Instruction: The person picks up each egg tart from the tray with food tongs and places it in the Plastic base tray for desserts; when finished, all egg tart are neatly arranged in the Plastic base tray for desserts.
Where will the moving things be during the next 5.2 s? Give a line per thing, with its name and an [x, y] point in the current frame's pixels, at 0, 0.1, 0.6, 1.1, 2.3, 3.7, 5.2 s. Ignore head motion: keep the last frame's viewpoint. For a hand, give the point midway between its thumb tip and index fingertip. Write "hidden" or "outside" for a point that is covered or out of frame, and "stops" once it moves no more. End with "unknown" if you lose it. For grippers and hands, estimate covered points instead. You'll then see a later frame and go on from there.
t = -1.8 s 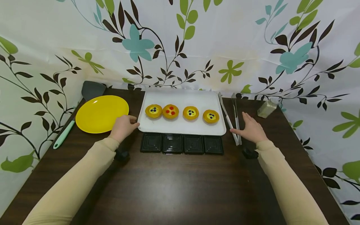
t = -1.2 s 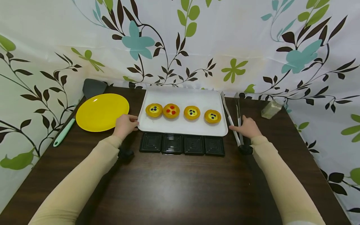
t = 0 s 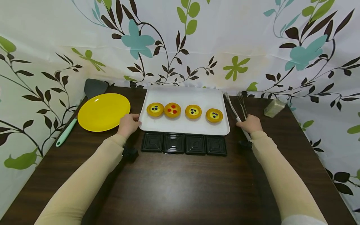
metal food tongs: [240, 116] [241, 115] [250, 117] [251, 121] [239, 128] [245, 134] [249, 158]
egg tart with blueberries: [214, 115] [214, 115] [214, 115] [214, 115] [214, 115] [219, 119] [218, 143]
right hand: [243, 121] [245, 121] [255, 122] [255, 128] [242, 133] [249, 139] [250, 162]

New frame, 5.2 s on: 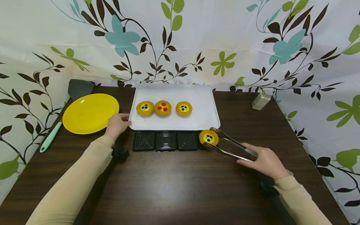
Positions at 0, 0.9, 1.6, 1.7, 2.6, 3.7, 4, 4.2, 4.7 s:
metal food tongs: [239, 151] [239, 150] [227, 125] [224, 122] [211, 116] [218, 127] [220, 137] [220, 140] [221, 144]
egg tart with blueberries: [184, 109] [184, 109] [184, 109] [184, 109] [184, 109] [186, 120] [188, 128] [189, 133] [187, 138]
right hand: [240, 155] [240, 152] [227, 127] [223, 124] [209, 116] [217, 130] [220, 139] [220, 144] [219, 147]

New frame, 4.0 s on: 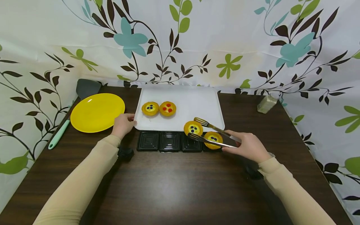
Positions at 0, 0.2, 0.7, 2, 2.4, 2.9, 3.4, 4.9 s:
metal food tongs: [225, 139] [225, 143] [226, 146] [225, 147] [226, 146] [226, 139] [214, 122] [198, 113]
egg tart with blueberries: [193, 129] [194, 134] [192, 139] stops
right hand: [224, 141] [224, 146] [224, 150] [223, 149] [224, 148] [224, 142] [211, 123] [195, 115]

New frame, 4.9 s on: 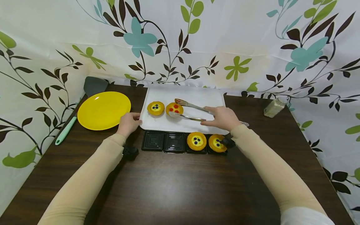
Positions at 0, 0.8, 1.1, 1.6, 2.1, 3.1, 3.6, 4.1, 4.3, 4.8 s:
metal food tongs: [204, 115] [208, 136] [208, 141] [208, 142] [209, 142] [211, 142] [206, 135] [193, 115] [188, 111] [184, 111]
egg tart with red fruit: [174, 110] [174, 131] [175, 138] stops
right hand: [202, 117] [206, 138] [206, 144] [206, 145] [207, 145] [208, 145] [204, 136] [188, 116] [184, 112] [180, 112]

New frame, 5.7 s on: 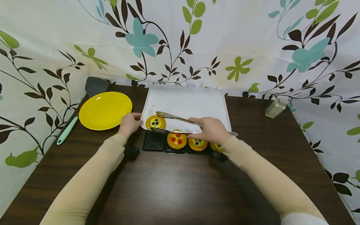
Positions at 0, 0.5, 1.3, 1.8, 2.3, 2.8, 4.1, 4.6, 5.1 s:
metal food tongs: [190, 127] [189, 138] [188, 140] [187, 141] [189, 140] [193, 137] [238, 121] [248, 120] [248, 117]
egg tart with blueberries: [155, 123] [154, 136] [153, 138] stops
right hand: [186, 129] [186, 140] [184, 143] [185, 143] [186, 144] [191, 140] [241, 124] [250, 121] [250, 116]

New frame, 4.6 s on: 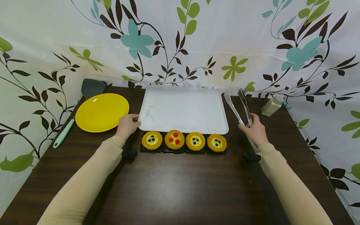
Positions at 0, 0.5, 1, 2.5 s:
right hand: [247, 119] [247, 115] [244, 116] [242, 114]

